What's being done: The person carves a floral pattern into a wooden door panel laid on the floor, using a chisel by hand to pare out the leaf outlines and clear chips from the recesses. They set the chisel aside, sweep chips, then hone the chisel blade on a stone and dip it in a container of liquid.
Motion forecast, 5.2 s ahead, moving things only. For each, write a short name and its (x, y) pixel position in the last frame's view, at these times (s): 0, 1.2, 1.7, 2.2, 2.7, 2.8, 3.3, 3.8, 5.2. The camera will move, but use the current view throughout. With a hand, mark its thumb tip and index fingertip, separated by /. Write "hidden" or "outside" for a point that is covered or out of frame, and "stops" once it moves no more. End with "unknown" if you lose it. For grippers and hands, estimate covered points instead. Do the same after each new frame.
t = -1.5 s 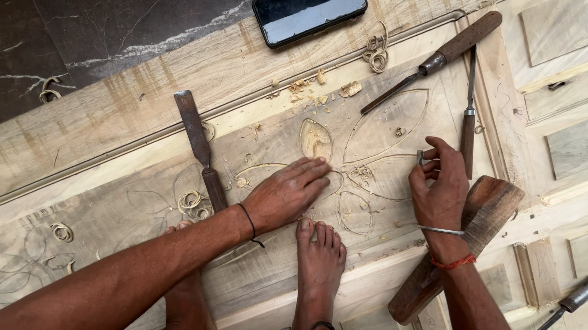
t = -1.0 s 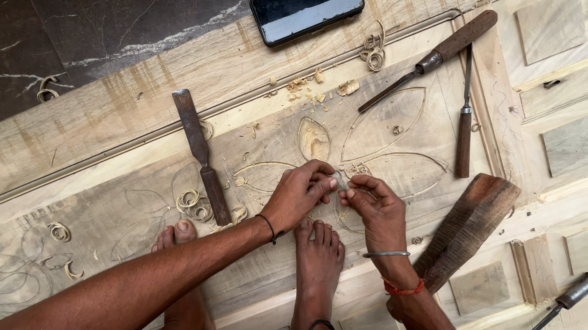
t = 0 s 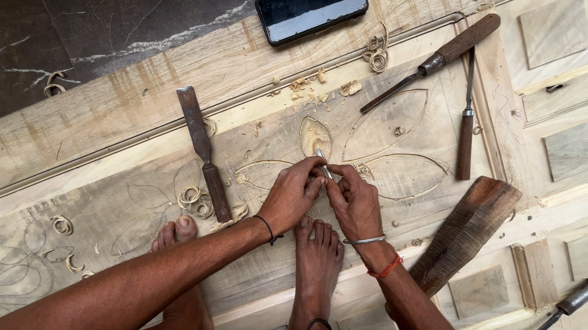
small steel gouge blade without handle: (323, 165) hidden hidden hidden hidden hidden hidden hidden (306, 151)
long shiny gouge chisel with handle: hidden hidden hidden hidden hidden hidden hidden outside (214, 154)
left hand: (323, 177)/(323, 160) (129, 180)/(128, 152) outside outside outside outside outside outside (200, 160)/(214, 138)
right hand: (328, 179)/(328, 167) (164, 163)/(166, 145) outside outside outside outside outside outside (223, 165)/(224, 151)

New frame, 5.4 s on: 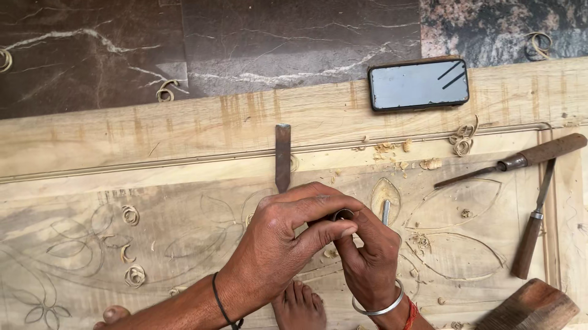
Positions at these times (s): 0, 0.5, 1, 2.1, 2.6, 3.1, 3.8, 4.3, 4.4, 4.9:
long shiny gouge chisel with handle: (343, 216) (335, 243) (359, 223) (385, 284) (401, 287) (405, 285) (408, 277) (410, 277) (409, 278) (412, 282)
left hand: (350, 230)/(356, 211) (346, 268)/(351, 234) (376, 243)/(372, 224) (353, 261)/(352, 255) (403, 237)/(405, 252) (396, 229)/(407, 244) stops
right hand: (336, 218)/(338, 207) (325, 238)/(324, 226) (346, 234)/(333, 227) (383, 318)/(394, 293) (405, 321)/(408, 283) (419, 314)/(408, 284) (419, 311)/(411, 279) (422, 311)/(413, 278) (424, 311)/(415, 281) (426, 315)/(415, 285)

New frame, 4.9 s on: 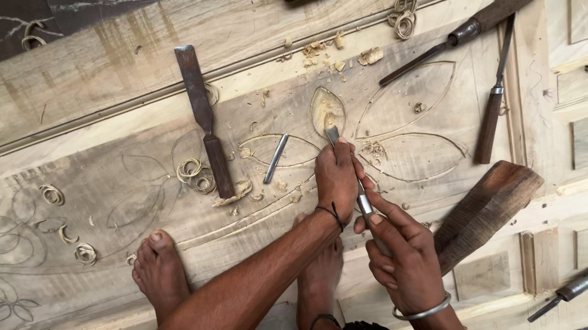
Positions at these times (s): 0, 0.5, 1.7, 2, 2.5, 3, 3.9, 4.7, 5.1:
long shiny gouge chisel with handle: (361, 192) (358, 188) (359, 188) (360, 191) (359, 188) (361, 186) (357, 179) (359, 182) (358, 186)
right hand: (374, 220)/(364, 194) (371, 218)/(363, 190) (373, 215)/(365, 184) (373, 214)/(364, 186) (373, 215)/(364, 186) (378, 215)/(366, 190) (372, 206)/(362, 182) (373, 213)/(364, 186) (371, 213)/(363, 183)

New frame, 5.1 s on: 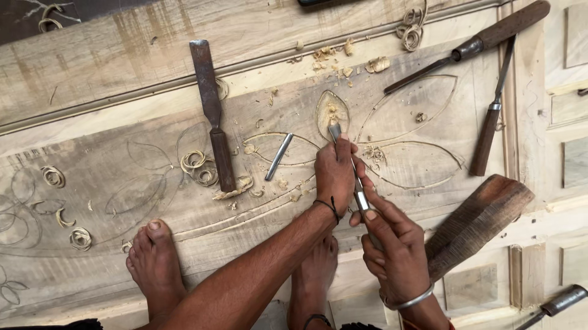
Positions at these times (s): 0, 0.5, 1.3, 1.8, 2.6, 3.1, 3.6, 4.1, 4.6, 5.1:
long shiny gouge chisel with handle: (358, 188) (357, 184) (353, 186) (353, 175) (389, 174) (387, 174) (386, 174) (385, 175) (335, 192) (312, 199)
left hand: (343, 134)/(359, 153) (340, 132)/(357, 148) (345, 141)/(358, 166) (347, 139)/(361, 168) (333, 166)/(338, 140) (337, 174)/(340, 145) (336, 183)/(346, 165) (341, 171)/(339, 140) (345, 154)/(344, 161) (295, 130)/(311, 132)
right hand: (369, 214)/(363, 186) (367, 214)/(359, 189) (364, 214)/(359, 188) (363, 203)/(358, 179) (383, 196)/(372, 189) (381, 197)/(371, 189) (381, 197)/(371, 187) (381, 197)/(370, 188) (338, 219)/(326, 212) (321, 221)/(309, 226)

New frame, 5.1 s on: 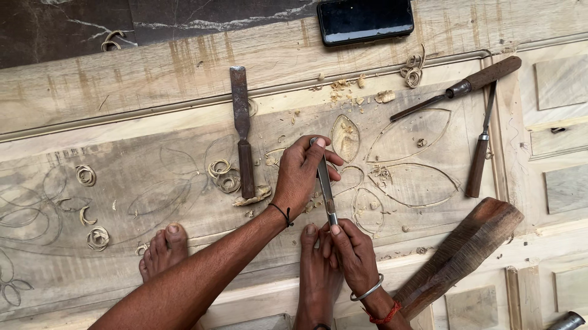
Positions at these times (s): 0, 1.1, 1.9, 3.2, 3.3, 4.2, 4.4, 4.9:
long shiny gouge chisel with handle: (329, 204) (323, 193) (172, 195) outside outside outside outside outside
left hand: (320, 140)/(331, 145) (302, 133)/(321, 142) (83, 116)/(122, 149) outside outside outside outside outside
right hand: (335, 226)/(322, 232) (333, 212)/(323, 214) (159, 170)/(155, 176) outside outside unknown

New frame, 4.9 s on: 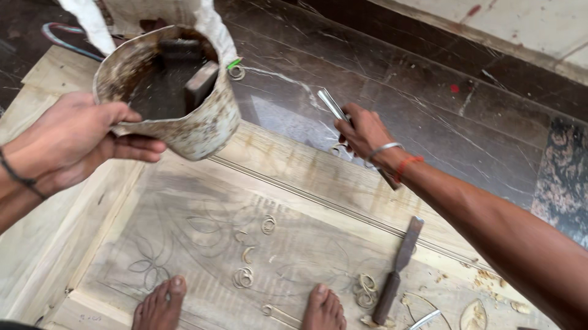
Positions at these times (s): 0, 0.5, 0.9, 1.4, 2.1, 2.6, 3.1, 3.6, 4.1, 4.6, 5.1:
long shiny gouge chisel with handle: (358, 138) (380, 133) (385, 142) (406, 147) (355, 119) (356, 132) (367, 135) (368, 142) (358, 130) (352, 135) (355, 131)
stained white plastic container: (167, 92) (313, 76) (333, 81) (337, 68) (323, 36) stops
rectangular sharpening stone: (201, 84) (344, 84) (347, 102) (332, 88) (333, 31) (328, 5) outside (351, 99) (350, 107) (348, 106) (355, 103)
left hand: (127, 111)/(147, 123) (282, 84)/(290, 91) (310, 79)/(313, 78) (326, 46)/(334, 50) (332, 35)/(334, 30) outside (303, 3)/(301, 1) (329, 111)/(340, 105) (326, 126)/(333, 120) (337, 130)/(347, 110) (337, 127)/(345, 113)
right hand: (335, 120)/(338, 123) (368, 110)/(368, 110) (383, 118)/(380, 121) (397, 138)/(397, 136) (361, 102)/(357, 101) (366, 108)/(360, 107) (378, 108)/(384, 107) (365, 130)/(378, 119) (353, 123)/(360, 109) (350, 128)/(355, 114) (349, 126)/(355, 113)

